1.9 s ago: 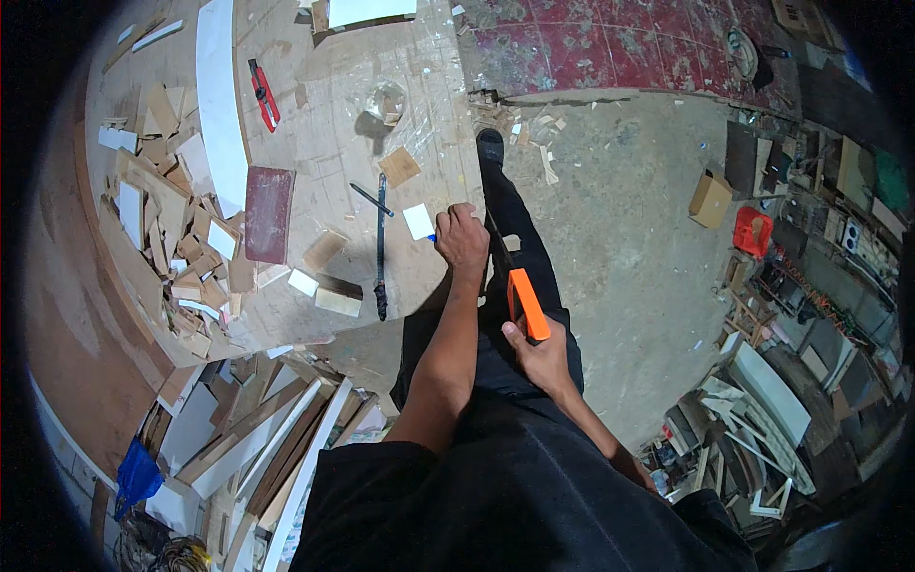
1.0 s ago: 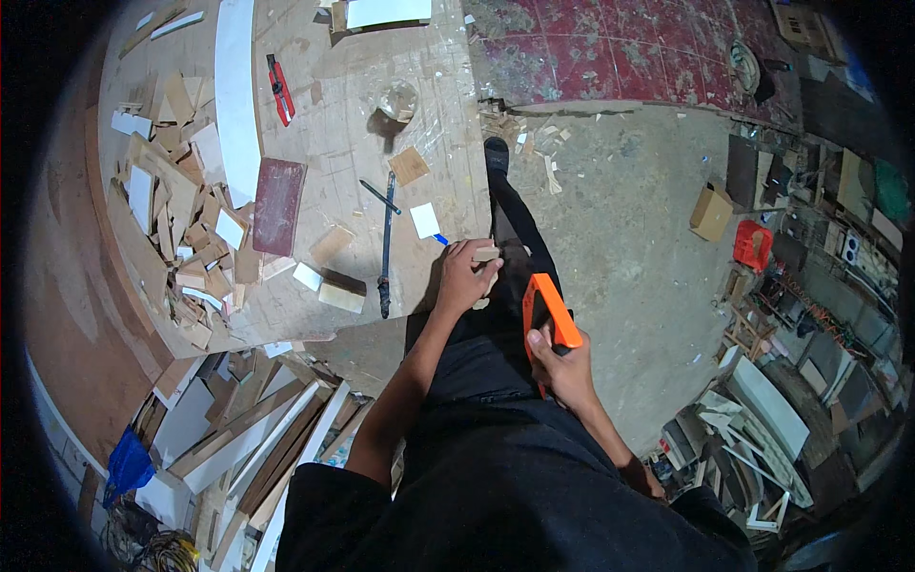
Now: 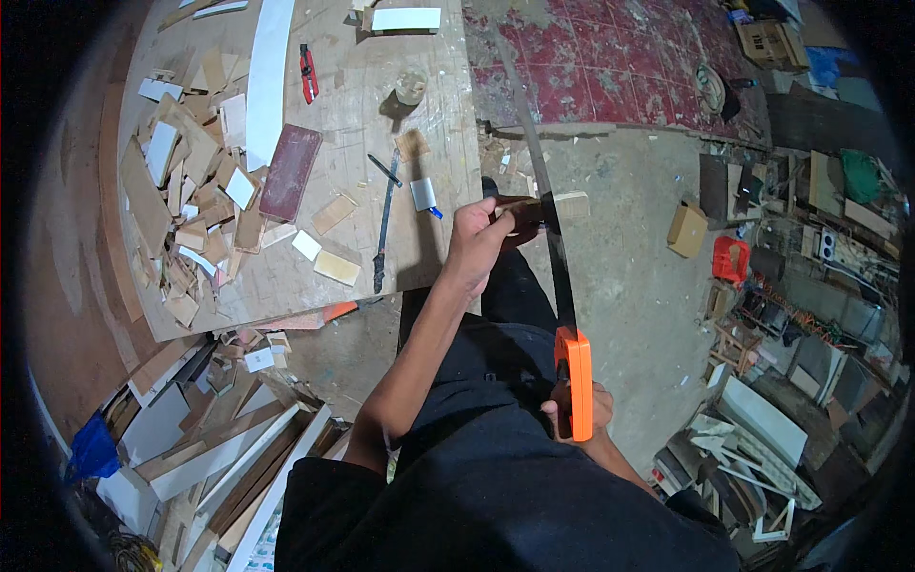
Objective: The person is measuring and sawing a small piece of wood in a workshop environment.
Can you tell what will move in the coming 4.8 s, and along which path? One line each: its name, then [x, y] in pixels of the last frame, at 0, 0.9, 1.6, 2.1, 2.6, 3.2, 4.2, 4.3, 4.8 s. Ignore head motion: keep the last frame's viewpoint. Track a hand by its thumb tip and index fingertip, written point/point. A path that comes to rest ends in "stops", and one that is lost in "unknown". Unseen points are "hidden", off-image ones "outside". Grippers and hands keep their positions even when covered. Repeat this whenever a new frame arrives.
hand saw with orange handle: [563, 300] [593, 252] [741, 241] [596, 183] [544, 179] [547, 195] [568, 221] [558, 223] [529, 216]
small plywood block: [540, 209] [495, 162] [483, 192] [566, 303] [570, 305] [573, 297] [589, 250] [573, 248] [536, 230]
small plywood offcut: hidden hidden hidden hidden hidden [524, 313] [449, 240] [442, 238] [447, 227]
left hand: [519, 211]/[532, 205] [492, 168]/[500, 137] [458, 205]/[466, 185] [546, 329]/[544, 289] [536, 328]/[537, 294] [502, 311]/[519, 291] [456, 237]/[448, 236] [453, 236]/[442, 232] [551, 241]/[547, 227]
right hand: [534, 400]/[557, 402] [624, 442]/[632, 419] [664, 447]/[683, 389] [618, 354]/[598, 266] [599, 318]/[595, 304] [593, 297]/[580, 299] [612, 248]/[588, 259] [596, 245]/[576, 254] [554, 236]/[538, 248]

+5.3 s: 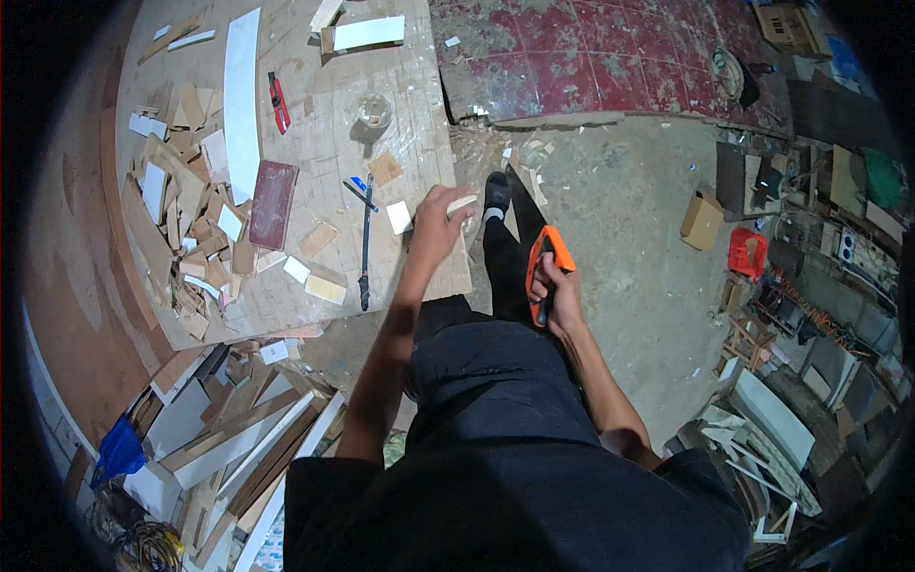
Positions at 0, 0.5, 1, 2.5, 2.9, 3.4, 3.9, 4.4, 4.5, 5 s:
hand saw with orange handle: [538, 236] [498, 212] [491, 214] [491, 187] [484, 200] [479, 201] [479, 207] [483, 184] [491, 193] [479, 203]
small plywood block: [460, 204] [450, 193] [449, 194] [452, 198] [449, 196] [447, 155] [448, 164] [447, 163] stops
left hand: [472, 213]/[470, 190] [458, 196]/[451, 185] [457, 195]/[447, 184] [455, 198]/[438, 195] [446, 190]/[447, 182] [443, 164]/[445, 141] [438, 165]/[434, 152] stops
right hand: [548, 254]/[541, 262] [508, 251]/[502, 268] [496, 255]/[494, 270] [481, 209]/[505, 218] [470, 241]/[491, 251] [468, 246]/[487, 255] [465, 252]/[481, 264] [472, 220]/[489, 234] [479, 228]/[498, 242] [470, 244]/[490, 255]

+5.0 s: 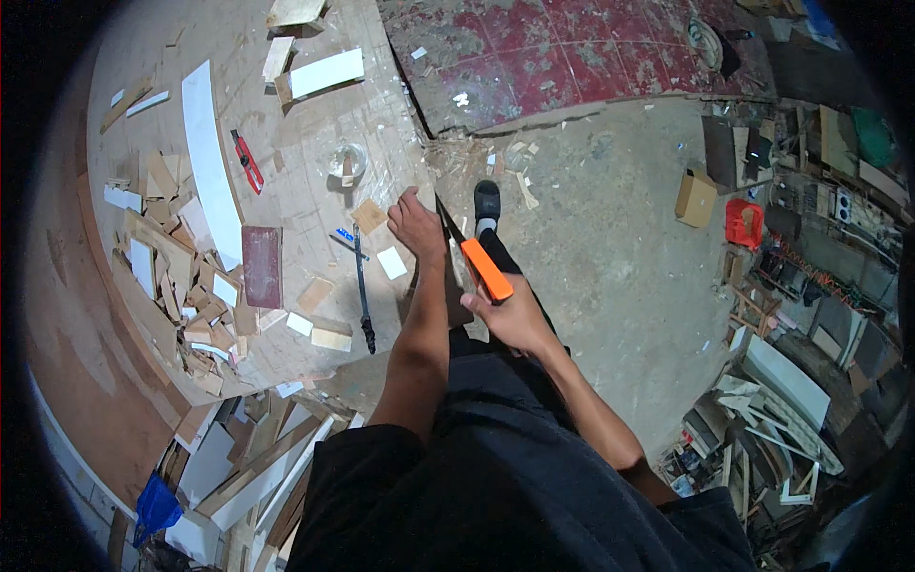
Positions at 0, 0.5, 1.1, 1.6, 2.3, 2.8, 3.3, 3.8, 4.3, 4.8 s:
hand saw with orange handle: [470, 249] [474, 236] [467, 237] [467, 246] [478, 254] [478, 252] [514, 255] [516, 254] [489, 250] [500, 258]
small plywood block: [426, 196] [429, 195] [431, 196] [432, 198] hidden hidden hidden [433, 255] [441, 338] [483, 341]
left hand: [420, 204]/[415, 187] [423, 204]/[416, 188] [423, 205]/[416, 188] [420, 207]/[414, 191] [409, 204]/[407, 195] [412, 204]/[411, 195] [423, 209]/[419, 210] [448, 259]/[439, 242] [429, 336]/[447, 310] [482, 328]/[489, 325]
right hand: [466, 293]/[488, 301] [471, 290]/[498, 297] [462, 284]/[488, 293] [459, 283]/[478, 292] [471, 300]/[492, 307] [480, 298]/[497, 308] [506, 294]/[521, 302] [508, 294]/[523, 304] [488, 322]/[488, 303] [496, 330]/[499, 325]

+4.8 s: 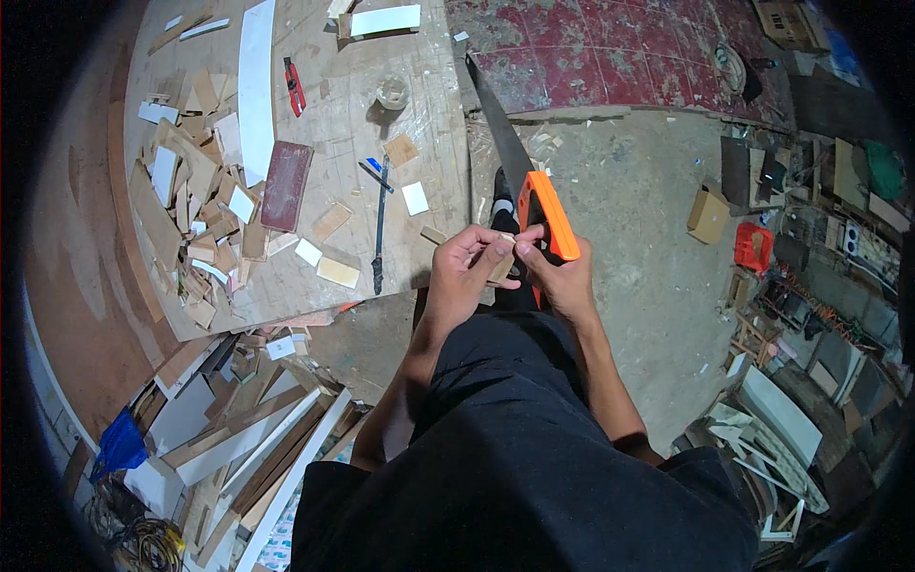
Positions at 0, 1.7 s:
hand saw with orange handle: [528, 174] [434, 21]
small plywood block: [502, 257] [398, 261]
left hand: [504, 239]/[510, 243] [410, 254]/[408, 252]
right hand: [517, 246]/[519, 244] [575, 27]/[580, 50]

